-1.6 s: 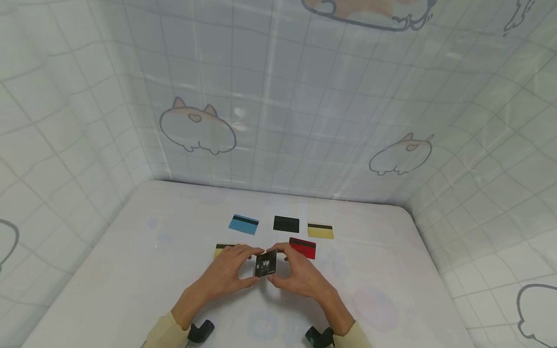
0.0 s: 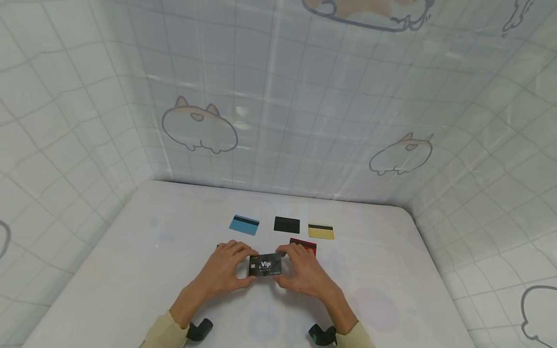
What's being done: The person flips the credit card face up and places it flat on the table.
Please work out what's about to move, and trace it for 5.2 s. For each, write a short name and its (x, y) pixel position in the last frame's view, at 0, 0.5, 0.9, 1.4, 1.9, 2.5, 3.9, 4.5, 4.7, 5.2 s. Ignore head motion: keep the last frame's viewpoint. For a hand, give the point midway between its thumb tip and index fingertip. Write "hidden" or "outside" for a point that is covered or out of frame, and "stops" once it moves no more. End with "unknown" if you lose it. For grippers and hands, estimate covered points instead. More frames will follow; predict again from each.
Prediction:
black VIP credit card: (265, 265) (264, 271) (265, 274) (266, 275) stops
left hand: (248, 270) (247, 277) (247, 279) (245, 278) (246, 278) (246, 278) (260, 261) (268, 255) (270, 252) (273, 252)
right hand: (267, 268) (268, 275) (269, 278) (270, 279) (270, 280) (270, 280) (284, 260) (300, 256) (302, 255) (305, 254)

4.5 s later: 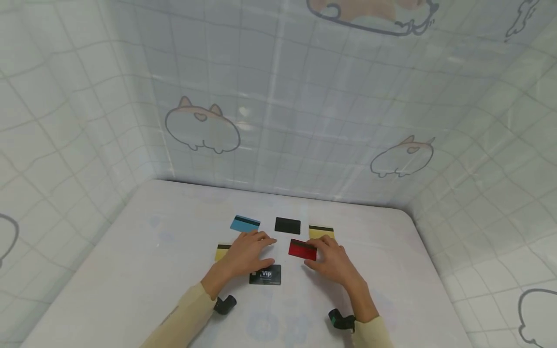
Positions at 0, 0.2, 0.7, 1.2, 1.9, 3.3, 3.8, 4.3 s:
red credit card: (303, 249) (303, 249) (303, 249) (303, 249) (303, 249) (305, 252) (304, 256) (308, 260)
left hand: (268, 254) (270, 251) (273, 251) (278, 254) (283, 250) (287, 252) (286, 256) (289, 260)

